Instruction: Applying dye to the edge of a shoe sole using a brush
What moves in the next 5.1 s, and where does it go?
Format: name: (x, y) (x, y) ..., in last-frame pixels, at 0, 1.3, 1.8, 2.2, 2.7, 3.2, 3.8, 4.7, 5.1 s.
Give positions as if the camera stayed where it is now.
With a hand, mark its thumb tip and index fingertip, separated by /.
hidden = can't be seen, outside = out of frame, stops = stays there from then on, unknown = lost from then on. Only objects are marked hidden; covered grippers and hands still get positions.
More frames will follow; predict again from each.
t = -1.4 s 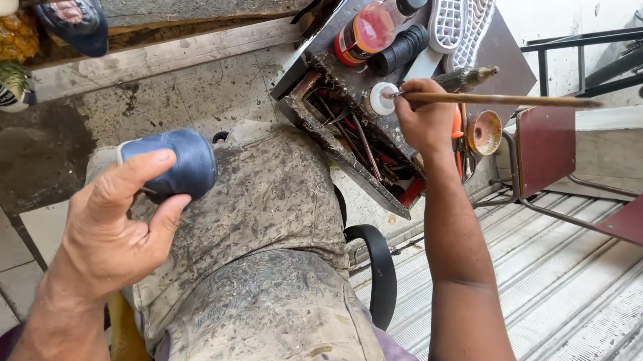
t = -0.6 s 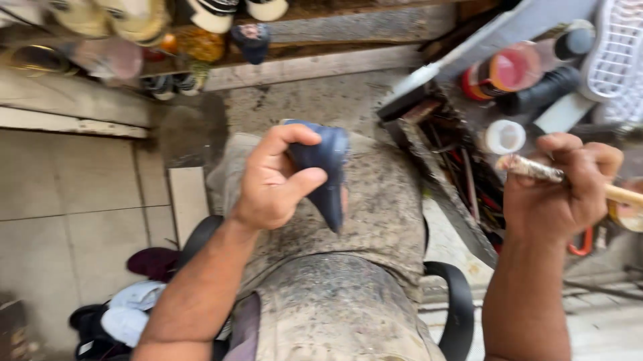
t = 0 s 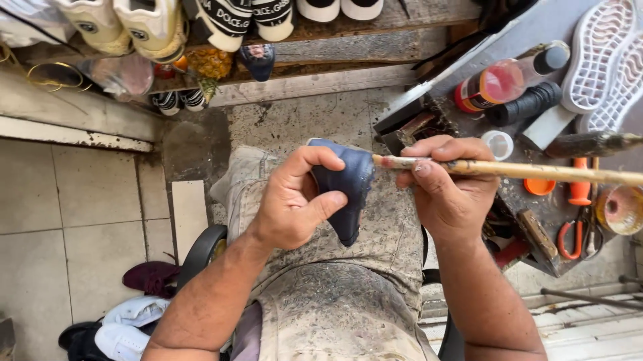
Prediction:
navy blue leather shoe: (348, 187) (349, 179) (350, 188) (346, 201) (343, 198) (347, 192) (328, 188) (335, 194) (343, 189)
long wooden-handled brush: (512, 169) (503, 197) (518, 177) (502, 218) (491, 242) (506, 191) (495, 216) (488, 214) (486, 245)
left hand: (341, 194)/(336, 163) (337, 184)/(335, 153) (343, 198)/(342, 173) (348, 187)/(349, 158) (344, 175)/(342, 142) (342, 192)/(344, 164) (316, 222)/(295, 218) (322, 220)/(304, 221) (332, 213)/(326, 203)
right hand: (421, 167)/(443, 157) (402, 198)/(430, 189) (419, 183)/(449, 171) (398, 203)/(428, 199) (380, 215)/(402, 219) (406, 184)/(438, 180) (397, 207)/(419, 201) (409, 217)/(428, 211) (399, 230)/(413, 229)

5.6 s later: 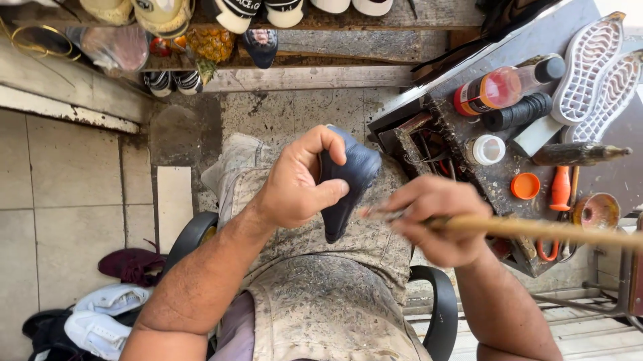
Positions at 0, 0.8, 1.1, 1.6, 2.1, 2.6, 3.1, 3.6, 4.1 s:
navy blue leather shoe: (352, 178) (329, 172) (332, 177) (348, 173) (367, 177) (371, 190) (364, 183) (364, 199) (361, 208)
long wooden-handled brush: (504, 227) (502, 211) (502, 203) (501, 228) (611, 204) (609, 163) (616, 169) (537, 196) (523, 187)
left hand: (341, 186)/(337, 164) (303, 199)/(273, 170) (321, 204)/(290, 182) (341, 192)/(327, 178) (360, 154)/(354, 109) (368, 155)/(351, 149) (366, 154)/(365, 145) (368, 180)/(378, 161) (366, 196)/(372, 173)
right hand: (395, 223)/(404, 225) (383, 201)/(402, 203) (402, 184)/(420, 184) (392, 213)/(417, 209) (520, 168)/(530, 171) (502, 146)/(510, 138) (525, 147)/(537, 147) (470, 206)/(491, 183) (433, 178)/(450, 175)

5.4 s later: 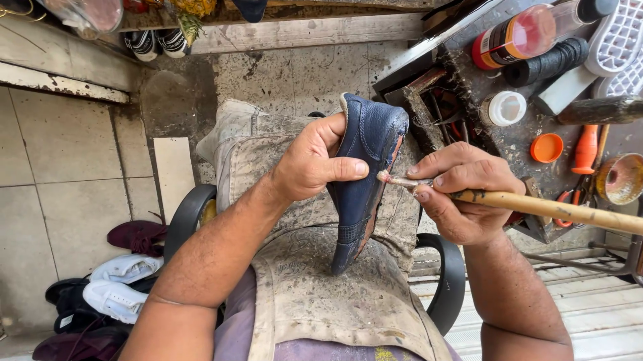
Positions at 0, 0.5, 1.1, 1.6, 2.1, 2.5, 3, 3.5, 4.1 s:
navy blue leather shoe: (362, 183) (357, 186) (360, 193) (358, 197) (359, 199) (358, 197) (362, 183) (363, 172) (362, 166)
long wooden-handled brush: (512, 202) (514, 161) (521, 187) (549, 162) (540, 183) (554, 130) (570, 191) (565, 188) (567, 169)
left hand: (376, 168)/(384, 137) (373, 161)/(376, 137) (373, 167)/(371, 151) (376, 173)/(376, 153) (381, 173)/(381, 154) (375, 174)/(381, 149) (352, 184)/(365, 137) (350, 198)/(364, 154) (362, 184)/(374, 160)
right hand: (413, 188)/(438, 191) (415, 169)/(441, 163) (414, 166)/(436, 169) (432, 142)/(452, 142) (414, 173)/(437, 175) (431, 143)/(462, 134) (414, 179)/(446, 181) (437, 178)/(465, 175) (446, 166)/(475, 160)

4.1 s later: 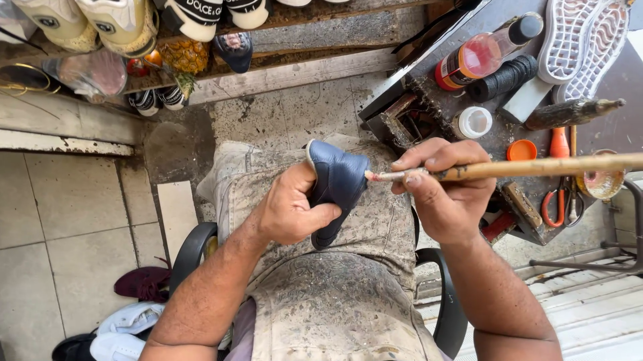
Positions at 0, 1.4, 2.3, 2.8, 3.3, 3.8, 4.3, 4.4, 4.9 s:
navy blue leather shoe: (340, 187) (316, 212) (320, 199) (334, 200) (334, 202) (330, 200) (332, 203) (333, 203) (340, 206)
long wooden-handled brush: (506, 168) (630, 133) (588, 148) (465, 172) (461, 174) (436, 194) (443, 180) (454, 190) (473, 176)
left hand: (342, 203)/(349, 181) (305, 205)/(308, 178) (308, 190)/(312, 161) (329, 211)/(337, 170) (336, 213)/(344, 175) (335, 213)/(339, 174) (335, 214)/(343, 175) (331, 214)/(343, 173) (338, 218)/(348, 179)
right hand: (408, 178)/(433, 170) (501, 127)/(507, 117) (534, 120)/(526, 129) (385, 193)/(400, 177) (384, 184)/(401, 176) (363, 214)/(379, 207) (376, 196)/(394, 188) (378, 191)/(398, 189) (389, 171)/(406, 170)

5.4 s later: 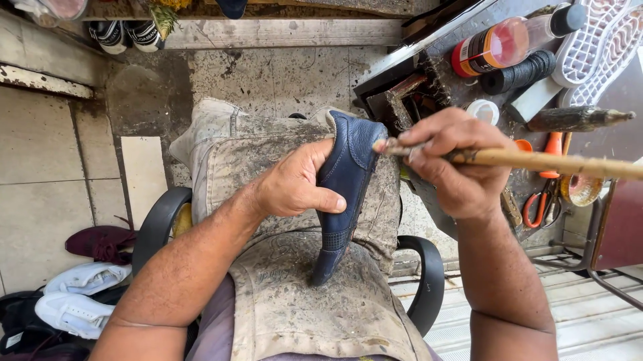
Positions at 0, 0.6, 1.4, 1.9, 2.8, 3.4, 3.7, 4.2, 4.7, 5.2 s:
navy blue leather shoe: (348, 189) (336, 187) (333, 184) (334, 186) (325, 191) (336, 190) (331, 193) (308, 187) (310, 174) (313, 185)
long wooden-handled brush: (510, 158) (454, 195) (451, 209) (477, 176) (497, 150) (511, 120) (467, 128) (559, 146) outside (639, 120)
left hand: (352, 204)/(369, 163) (338, 202)/(351, 161) (334, 198)/(345, 160) (336, 196)/(346, 163) (320, 197)/(337, 152) (328, 200)/(345, 157) (333, 197)/(345, 154) (291, 197)/(308, 177) (296, 174)/(303, 144) (304, 183)/(309, 151)
right hand: (409, 157)/(428, 157) (369, 209)/(387, 207) (362, 225)/(383, 217) (377, 174)/(400, 171) (368, 176)/(389, 176) (410, 119)/(425, 119) (354, 175)/(375, 171) (479, 161)/(492, 162) (531, 131)/(540, 124) (509, 110)/(515, 103)

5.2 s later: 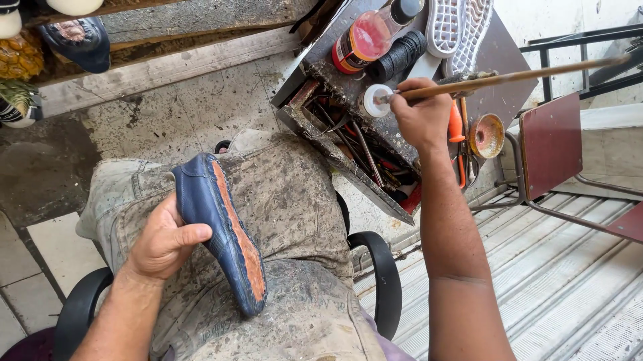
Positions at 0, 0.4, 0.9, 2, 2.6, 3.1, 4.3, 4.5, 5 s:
long wooden-handled brush: (498, 78) (478, 102) (349, 198) (339, 249) (334, 180) (333, 189) (324, 224) (317, 253) (323, 217)
left hand: (211, 230)/(207, 196) (225, 238)/(220, 202) (230, 249)/(223, 197) (227, 254)/(217, 201) (234, 267)/(234, 207) (239, 270)/(240, 212) (232, 264)/(232, 207) (229, 261)/(226, 207) (211, 263)/(227, 202)
right hand: (395, 94)/(398, 87) (414, 94)/(421, 95) (297, 237)/(305, 217) (275, 287)/(289, 287) (268, 206)/(284, 198) (265, 220)/(283, 211) (264, 268)/(277, 255) (259, 285)/(269, 280) (264, 240)/(280, 227)

